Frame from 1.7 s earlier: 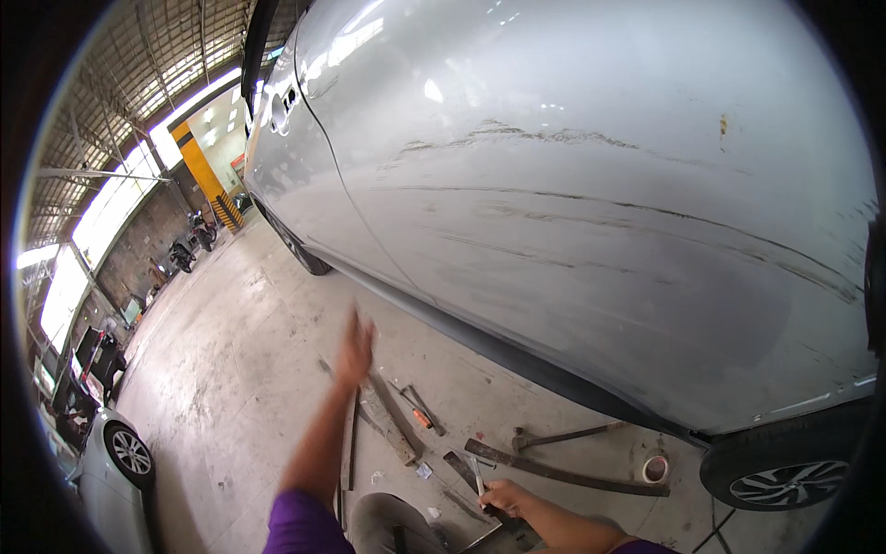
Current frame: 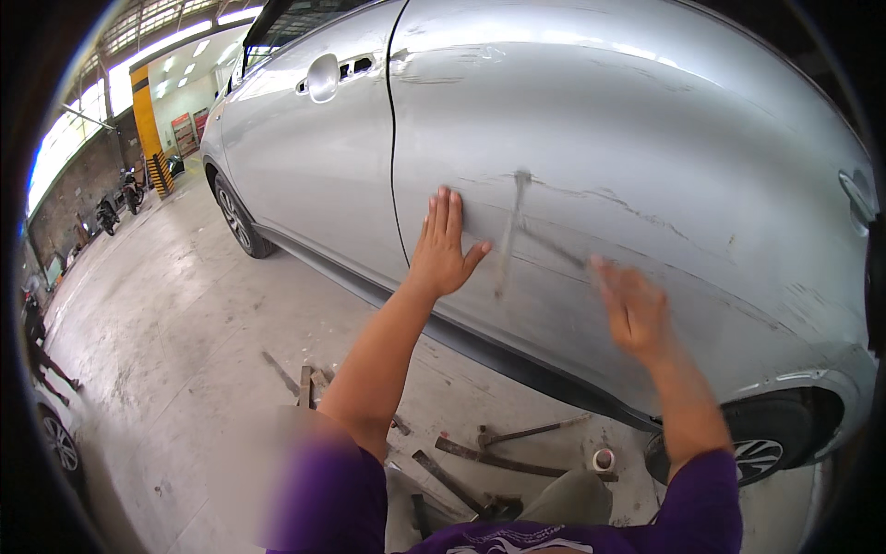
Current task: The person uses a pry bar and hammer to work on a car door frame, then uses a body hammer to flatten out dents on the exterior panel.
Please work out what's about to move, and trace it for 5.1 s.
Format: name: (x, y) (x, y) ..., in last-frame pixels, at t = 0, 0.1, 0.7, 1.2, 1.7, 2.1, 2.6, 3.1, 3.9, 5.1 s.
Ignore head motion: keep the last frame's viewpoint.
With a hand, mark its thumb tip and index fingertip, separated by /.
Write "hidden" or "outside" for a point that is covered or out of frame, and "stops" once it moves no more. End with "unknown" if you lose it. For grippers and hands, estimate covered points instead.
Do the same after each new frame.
metal body hammer with long pick head: (547, 244) (526, 169) (513, 122) (481, 113) (513, 91) (511, 79) (520, 38) (507, 16) (502, 15) (440, 11)
left hand: (487, 244)/(454, 198) (478, 320)/(459, 280) (409, 485)/(392, 469) (406, 480)/(391, 468) (406, 478)/(392, 467) (408, 477)/(395, 466) (444, 459)/(433, 447) (454, 469)/(445, 463) stops
right hand: (606, 288)/(594, 258) (606, 218)/(581, 186) (570, 167)/(559, 142) (551, 150)/(540, 128) (563, 136)/(554, 117) (557, 119)/(553, 106) (577, 69)/(578, 63) (558, 51)/(566, 58) (549, 47)/(564, 58) (479, 30)/(489, 32)

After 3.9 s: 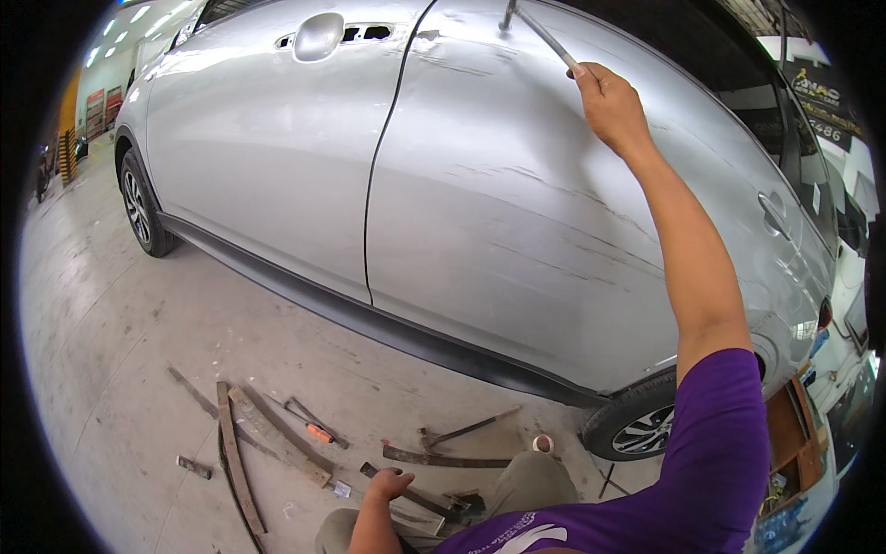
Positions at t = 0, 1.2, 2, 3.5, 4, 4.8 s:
metal body hammer with long pick head: (541, 32) (483, 7) (496, 252) (683, 215) (693, 220) (704, 231)
left hand: (412, 474)/(398, 472) (414, 475)/(399, 473) (455, 525)/(439, 524) outside outside outside
right hand: (577, 71)/(574, 81) (517, 37)/(513, 40) (554, 244)/(553, 235) (712, 226)/(717, 238) (718, 235)/(722, 243) (733, 251)/(729, 267)

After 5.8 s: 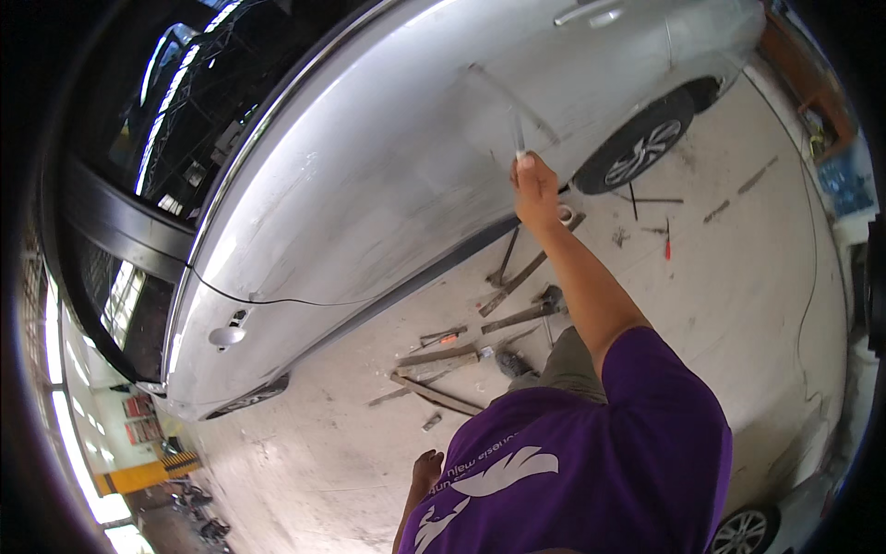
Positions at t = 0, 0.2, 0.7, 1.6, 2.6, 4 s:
metal body hammer with long pick head: (518, 127) (497, 138) (487, 124) (494, 109) (460, 128) (440, 305)
left hand: (441, 453)/(434, 452) (415, 457)/(407, 451) (402, 449)/(397, 443) (401, 457)/(397, 451) unknown
right hand: (520, 159)/(518, 179) (505, 170)/(497, 194) (474, 157)/(459, 178) (480, 146)/(459, 170) (458, 167)/(439, 189) (461, 318)/(467, 322)

